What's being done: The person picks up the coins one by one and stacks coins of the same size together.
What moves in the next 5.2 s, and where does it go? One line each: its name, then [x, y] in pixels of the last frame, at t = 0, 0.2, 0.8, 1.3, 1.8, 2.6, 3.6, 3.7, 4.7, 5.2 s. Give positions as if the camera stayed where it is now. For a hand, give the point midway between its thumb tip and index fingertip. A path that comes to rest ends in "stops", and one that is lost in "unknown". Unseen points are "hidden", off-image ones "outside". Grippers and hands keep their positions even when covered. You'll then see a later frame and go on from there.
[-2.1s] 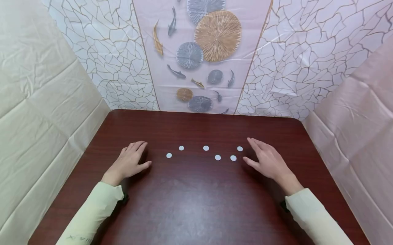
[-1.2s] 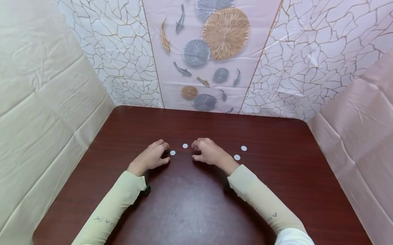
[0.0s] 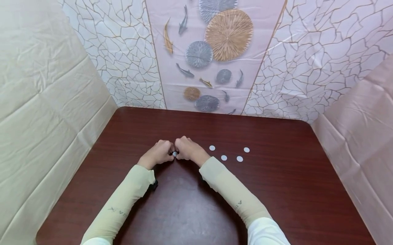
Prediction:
small silver coin: [175, 154] [175, 154] [175, 154] [176, 161] [179, 165] stops
left hand: [177, 155] [176, 156] [177, 156] [178, 162] [180, 167] stops
right hand: [183, 154] [181, 154] [182, 156] [185, 162] [186, 167] [192, 147] [190, 148] [190, 148] [192, 151] [193, 153]

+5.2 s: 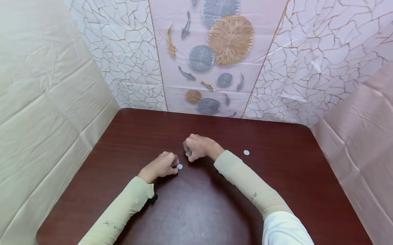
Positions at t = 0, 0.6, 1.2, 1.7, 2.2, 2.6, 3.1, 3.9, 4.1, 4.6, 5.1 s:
small silver coin: [188, 154] [185, 160] [182, 164] stops
right hand: [193, 154] [191, 161] [187, 166] [187, 166] [186, 166] [186, 167] [187, 167] [186, 167] [186, 167] [188, 165] [200, 160]

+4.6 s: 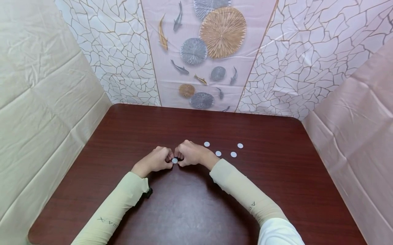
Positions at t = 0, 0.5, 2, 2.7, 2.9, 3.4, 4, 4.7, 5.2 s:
silver coin: [218, 154] [218, 154] [218, 154] [217, 153] [217, 154] [219, 152] [225, 156] [223, 165] [223, 164]
right hand: [182, 160] [195, 155] [222, 153] [223, 154] [224, 154] [225, 153] [230, 157] [230, 165] [229, 165]

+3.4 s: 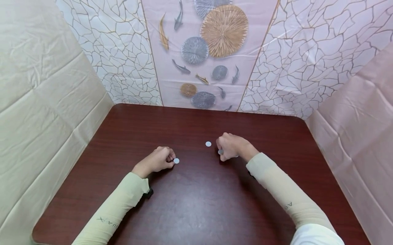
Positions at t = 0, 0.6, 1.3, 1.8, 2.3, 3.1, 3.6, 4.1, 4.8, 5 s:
silver coin: [220, 152] [227, 156] [225, 165] stops
left hand: [178, 161] [179, 161] [179, 161] [178, 161] [178, 162] [194, 143] [209, 142] [214, 144] stops
right hand: [227, 153] [232, 157] [231, 165] stops

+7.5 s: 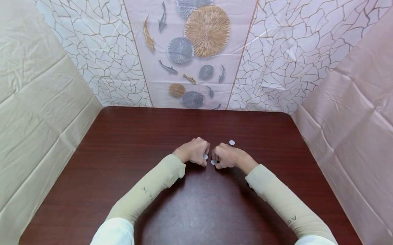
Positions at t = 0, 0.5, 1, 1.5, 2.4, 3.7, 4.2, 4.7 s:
silver coin: [206, 157] [209, 160] [210, 160] [212, 161] stops

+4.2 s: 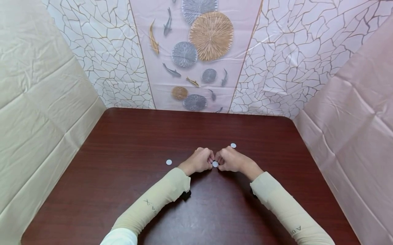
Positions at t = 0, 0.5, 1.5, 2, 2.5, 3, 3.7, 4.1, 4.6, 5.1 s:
silver coin: hidden hidden [226, 154] [226, 154] [226, 154] [227, 154] [240, 157] [245, 160] [248, 164] [248, 165]
right hand: [221, 165] [223, 161] [231, 154] [230, 156] [231, 156] [232, 155] [245, 158] [250, 161] [252, 164] [253, 166]

